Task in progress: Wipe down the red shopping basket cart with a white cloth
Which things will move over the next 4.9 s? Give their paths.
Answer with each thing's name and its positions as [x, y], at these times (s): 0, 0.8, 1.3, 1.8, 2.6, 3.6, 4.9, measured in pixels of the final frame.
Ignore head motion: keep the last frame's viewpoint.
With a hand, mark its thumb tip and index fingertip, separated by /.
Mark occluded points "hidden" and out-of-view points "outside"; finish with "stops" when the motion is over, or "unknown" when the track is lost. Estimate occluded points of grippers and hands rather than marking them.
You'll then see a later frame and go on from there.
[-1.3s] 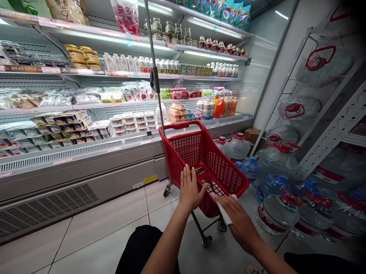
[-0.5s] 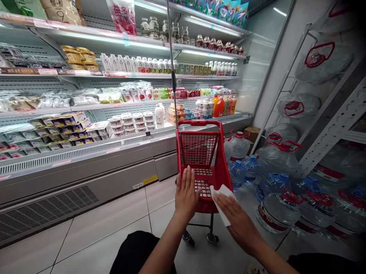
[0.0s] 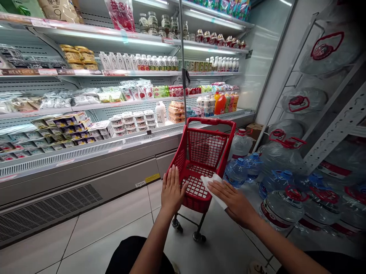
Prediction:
red shopping basket cart: [200, 166] [202, 161] [206, 164] [207, 165] [208, 166] [209, 166] [201, 158]
white cloth: [213, 188] [206, 181] [217, 172] [215, 175] [249, 157] [250, 153] [202, 171]
left hand: [187, 183]/[178, 167] [193, 190]/[183, 171] [187, 188]/[178, 170] [201, 189]/[198, 172] [194, 184]/[194, 172] [191, 186]/[191, 171] [193, 186]/[187, 169]
right hand: [225, 202]/[208, 189] [210, 190]/[198, 177] [222, 184]/[211, 170] [224, 186]/[210, 172] [256, 163]/[242, 153] [257, 167]/[244, 151] [215, 183]/[196, 169]

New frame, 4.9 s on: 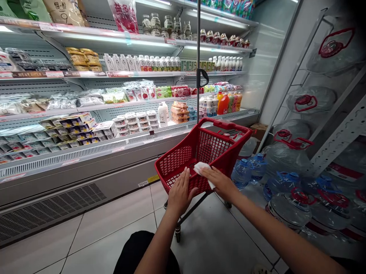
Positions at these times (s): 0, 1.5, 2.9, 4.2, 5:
red shopping basket cart: [203, 158] [204, 158] [201, 162] [196, 165] [197, 163]
white cloth: [204, 172] [222, 185] [238, 181] [230, 172] [200, 170]
left hand: [195, 187]/[189, 169] [202, 191]/[199, 172] [222, 211]/[223, 186] [188, 173]/[187, 158] [181, 171]/[183, 158]
right hand: [217, 184]/[199, 170] [233, 203]/[217, 183] [247, 200]/[236, 179] [235, 186]/[225, 167] [208, 182]/[196, 166]

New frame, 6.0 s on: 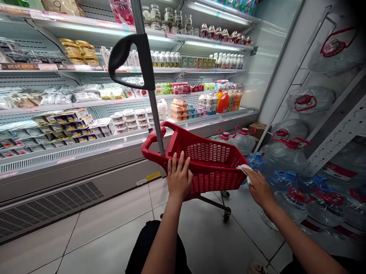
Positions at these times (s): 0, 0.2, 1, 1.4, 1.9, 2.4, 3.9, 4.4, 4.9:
red shopping basket cart: [197, 161] [198, 160] [198, 159] [197, 157] [197, 161] [198, 163] [201, 167] [206, 161] [207, 161]
white cloth: [245, 171] [233, 171] [239, 175] [213, 182] [214, 196] [227, 188] [214, 183] [197, 189] [208, 177]
left hand: [188, 170]/[191, 157] [191, 171]/[193, 158] [194, 171]/[196, 156] [205, 178]/[206, 163] [203, 178]/[194, 164] [195, 181]/[189, 166] [180, 184]/[173, 169] [194, 193]/[183, 172] [184, 179]/[174, 164]
right hand: [250, 182]/[239, 167] [235, 181]/[227, 166] [244, 185]/[235, 170] [219, 186]/[209, 168] [233, 219]/[212, 195] [238, 208]/[222, 186] [230, 201]/[208, 184] [214, 203]/[194, 188] [221, 194]/[204, 177]

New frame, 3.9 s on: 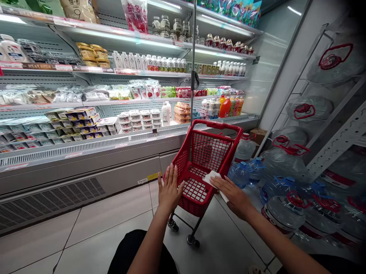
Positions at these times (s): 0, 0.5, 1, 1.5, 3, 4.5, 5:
red shopping basket cart: [204, 166] [208, 161] [209, 161] [211, 166] [207, 165] [198, 166] [205, 163]
white cloth: [215, 182] [199, 187] [210, 176] [239, 163] [251, 156] [232, 160] [251, 152]
left hand: [183, 181]/[177, 166] [196, 190]/[187, 170] [187, 177]/[178, 163] [193, 181]/[187, 166] [211, 183]/[211, 168] [226, 182]/[224, 164] [212, 184]/[209, 167]
right hand: [230, 199]/[210, 182] [214, 201]/[196, 186] [221, 193]/[206, 175] [245, 178]/[234, 161] [258, 169]/[245, 154] [236, 171]/[228, 157] [250, 165]/[244, 152]

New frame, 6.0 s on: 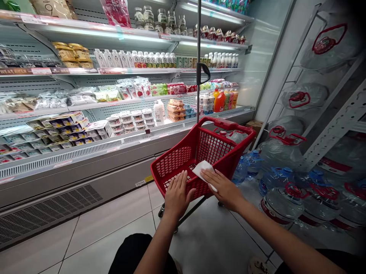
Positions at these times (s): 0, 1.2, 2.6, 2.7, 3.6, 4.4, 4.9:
red shopping basket cart: [200, 160] [188, 161] [188, 159] [187, 161] [177, 161] [183, 161] [190, 158]
white cloth: [204, 172] [208, 171] [234, 170] [231, 174] [227, 171] [228, 167] [187, 161]
left hand: [193, 188]/[188, 171] [191, 191]/[185, 169] [218, 200]/[213, 174] [218, 202]/[215, 175] [191, 179]/[188, 161] [175, 167]/[173, 154] [181, 169]/[182, 155]
right hand: [211, 184]/[202, 171] [211, 181]/[201, 172] [234, 179]/[232, 166] [232, 185]/[229, 170] [226, 180]/[222, 167] [227, 176]/[224, 163] [189, 169]/[181, 159]

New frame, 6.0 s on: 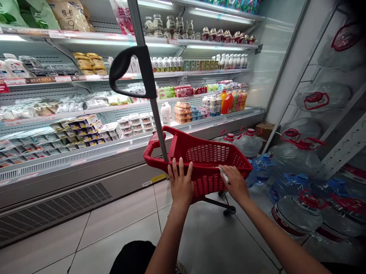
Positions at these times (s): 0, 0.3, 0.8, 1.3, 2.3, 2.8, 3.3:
white cloth: [224, 175] [206, 174] [241, 170] [205, 173] [237, 184] [228, 185] [225, 201]
left hand: [189, 180]/[193, 162] [198, 182]/[201, 164] [199, 184]/[201, 164] [196, 183]/[199, 164] [200, 187]/[201, 165] [204, 186]/[205, 165] [211, 182]/[198, 167]
right hand: [221, 175]/[218, 165] [211, 180]/[201, 164] [242, 176]/[236, 164] [211, 180]/[200, 165] [250, 196]/[236, 178] [240, 195]/[224, 177] [245, 220]/[224, 198]

